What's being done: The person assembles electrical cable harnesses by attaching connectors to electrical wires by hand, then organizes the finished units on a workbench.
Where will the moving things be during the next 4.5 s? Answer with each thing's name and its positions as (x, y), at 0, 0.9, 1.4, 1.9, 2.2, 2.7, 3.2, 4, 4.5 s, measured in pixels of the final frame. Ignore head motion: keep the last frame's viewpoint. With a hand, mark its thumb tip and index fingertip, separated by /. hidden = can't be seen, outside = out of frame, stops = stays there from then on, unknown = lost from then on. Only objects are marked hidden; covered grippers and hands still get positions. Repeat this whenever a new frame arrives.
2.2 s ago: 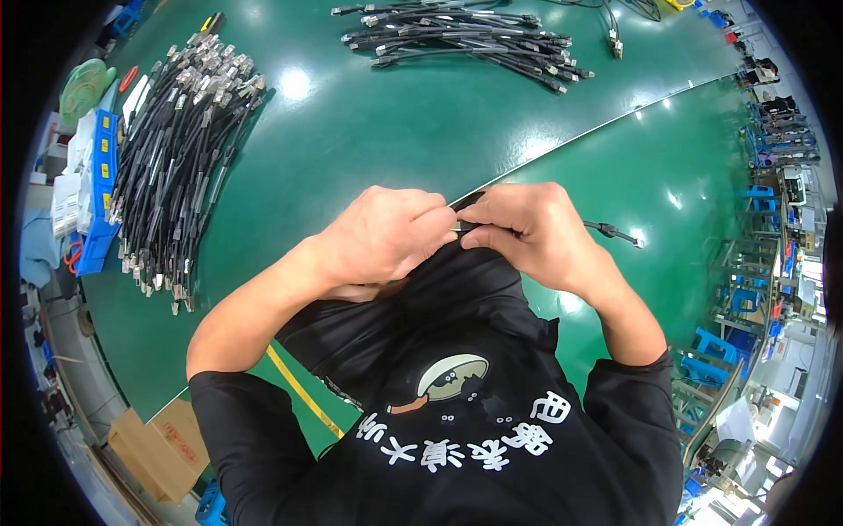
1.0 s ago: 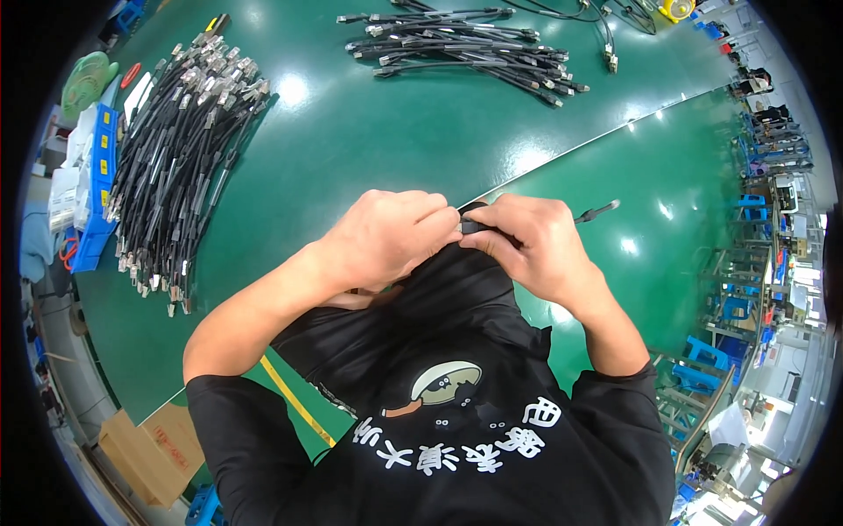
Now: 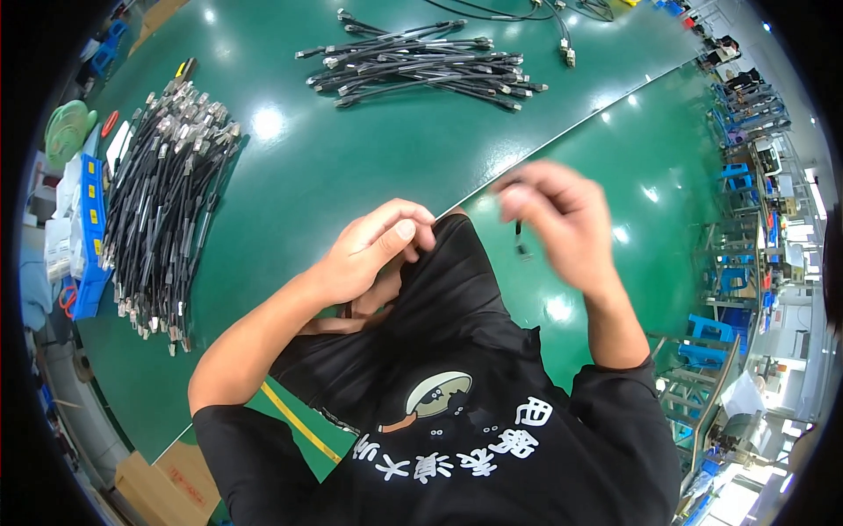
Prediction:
short black cable with metal plugs: (518, 210) (512, 236) (519, 234) (503, 254) (500, 256) (508, 243) (514, 239) (522, 246) (527, 234)
left hand: (413, 222)/(433, 231) (417, 235)/(428, 229) (407, 222)/(405, 243) (419, 258)/(420, 250) (418, 258)/(417, 250) (419, 263)/(411, 254) (423, 249)/(413, 241) (422, 262)/(406, 258) (425, 240)/(420, 259)
right hand: (508, 199)/(502, 189) (474, 245)/(471, 221) (479, 239)/(481, 218) (448, 261)/(440, 236) (446, 264)/(443, 237) (447, 262)/(444, 235) (446, 246)/(447, 221) (441, 262)/(446, 235) (450, 250)/(450, 219)

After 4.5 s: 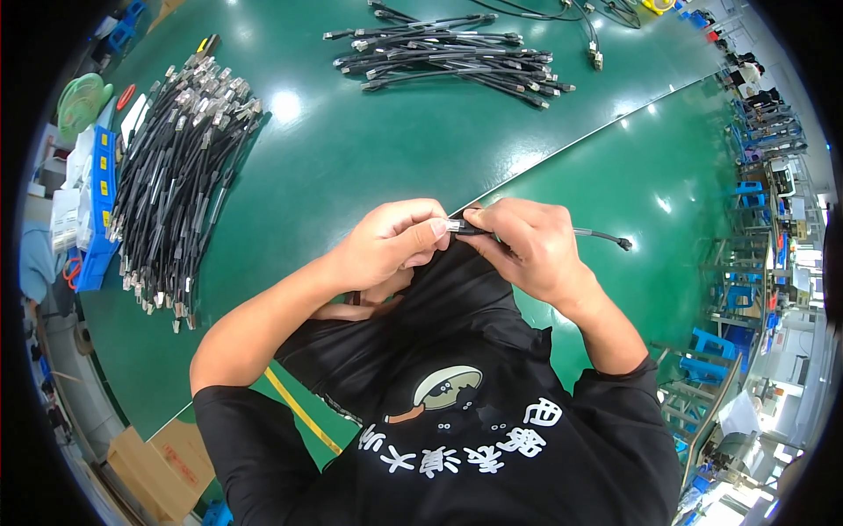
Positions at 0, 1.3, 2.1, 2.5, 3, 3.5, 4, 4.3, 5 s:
short black cable with metal plugs: hidden (222, 213) (498, 124) (531, 215) (514, 235) (514, 240) (511, 236) (532, 224) (534, 236)
left hand: (444, 231)/(438, 250) (485, 235)/(450, 237) (431, 180)/(437, 182) (434, 208)/(432, 222) (435, 233)/(429, 231) (438, 245)/(425, 239) (439, 247)/(421, 242) (439, 228)/(430, 222) (433, 252)/(414, 248)
right hand: (469, 242)/(471, 211) (262, 166)/(243, 161) (460, 138)/(464, 126) (491, 219)/(490, 203) (459, 241)/(455, 216) (460, 249)/(458, 225) (460, 245)/(459, 225) (462, 229)/(460, 206) (457, 250)/(459, 226)

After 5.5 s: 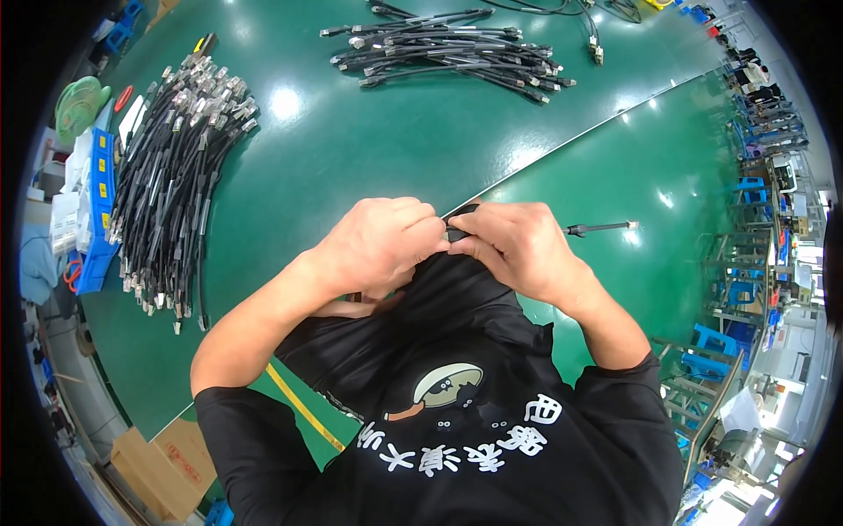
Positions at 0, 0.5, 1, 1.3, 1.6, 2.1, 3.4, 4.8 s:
short black cable with metal plugs: (547, 231) (542, 237) (525, 229) (537, 222) (553, 187) (534, 189) (536, 235) (515, 245)
left hand: (436, 251)/(421, 242) (444, 233)/(432, 256) (455, 221)/(456, 238) (456, 239)/(466, 246) (441, 221)/(449, 192) (410, 186)/(424, 199) (437, 244)/(433, 234) (444, 224)/(434, 251)
right hand: (459, 251)/(463, 229) (467, 248)/(468, 227) (481, 233)/(482, 213) (612, 151)/(604, 155) (654, 161)/(640, 164) (629, 164)/(641, 156) (463, 251)/(463, 222) (459, 243)/(463, 215)

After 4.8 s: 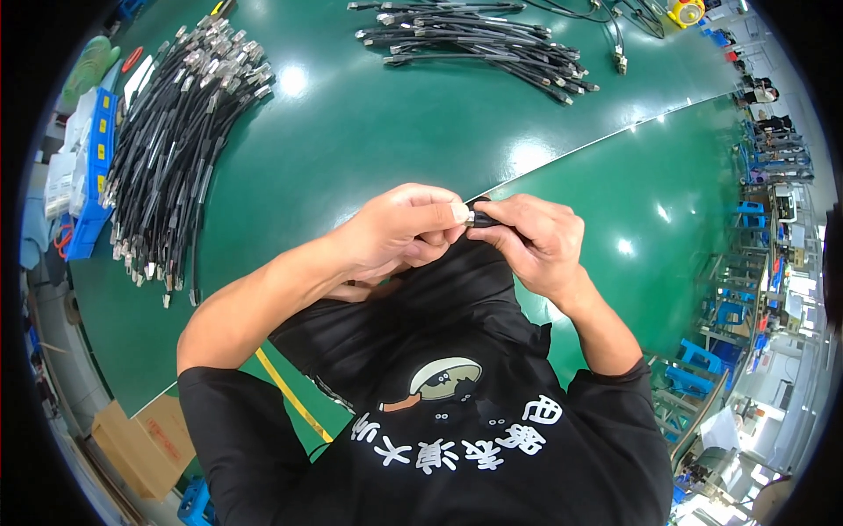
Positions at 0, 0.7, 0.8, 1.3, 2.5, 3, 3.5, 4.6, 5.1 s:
short black cable with metal plugs: (533, 239) (528, 239) (527, 237) (442, 15) hidden hidden hidden hidden hidden
short black cable with metal plugs: hidden hidden hidden hidden (558, 236) (465, 273) (483, 267) (506, 273) (506, 279)
left hand: (464, 210)/(450, 237) (483, 230)/(470, 246) (488, 224)/(475, 242) (507, 217)/(474, 225) (442, 180)/(460, 202) (346, 268)/(345, 291) (370, 291)/(374, 312) (426, 297)/(419, 287) (426, 308)/(419, 297)
right hand: (474, 232)/(483, 204) (489, 248)/(503, 229) (491, 240)/(505, 224) (422, 26)/(418, 6) (546, 234)/(548, 230) (463, 286)/(471, 276) (444, 295)/(444, 278) (449, 299)/(447, 276) (448, 307)/(444, 287)

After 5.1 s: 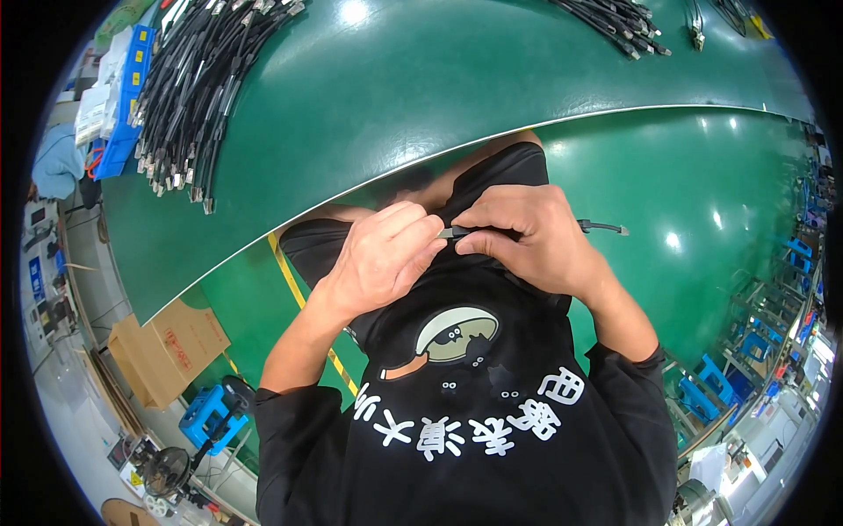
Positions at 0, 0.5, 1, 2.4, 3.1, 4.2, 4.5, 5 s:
short black cable with metal plugs: (533, 229) (539, 223) (539, 222) (561, 217) (569, 184) (526, 228) (527, 234) (549, 223)
left hand: (440, 244)/(434, 230) (441, 247)/(432, 233) (435, 240)/(428, 226) (447, 233)/(433, 239) (466, 224)/(461, 220) (444, 223)/(438, 227) (438, 230)/(432, 230) (441, 229)/(445, 216)
right hand: (463, 247)/(461, 223) (463, 242)/(456, 213) (459, 243)/(467, 222) (466, 242)/(485, 232) (656, 159)/(645, 152) (481, 229)/(474, 214) (467, 242)/(463, 239) (469, 240)/(471, 212)

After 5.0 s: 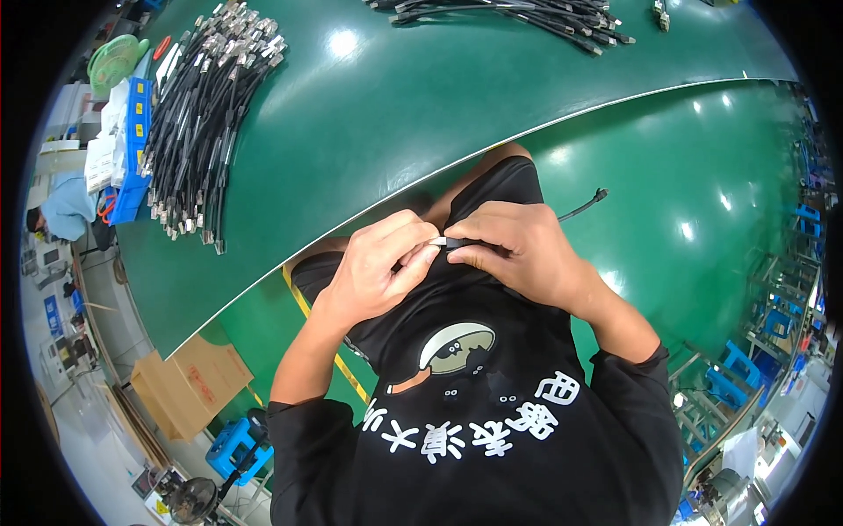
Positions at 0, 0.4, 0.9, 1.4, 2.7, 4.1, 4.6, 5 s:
short black cable with metal plugs: (529, 233) (527, 234) (527, 231) (530, 223) (520, 247) (522, 231) (579, 18) hidden
left hand: (429, 251)/(431, 239) (432, 257)/(430, 243) (434, 264)/(432, 247) (433, 258)/(429, 244) (437, 265)/(425, 256) (417, 238)/(415, 250) (401, 107)/(379, 132) (413, 131)/(384, 145)
right hand: (454, 258)/(454, 233) (450, 263)/(451, 237) (456, 265)/(453, 241) (455, 266)/(449, 235) (453, 262)/(459, 242) (445, 256)/(451, 229) (517, 17)/(524, 13) (273, 108)/(248, 110)

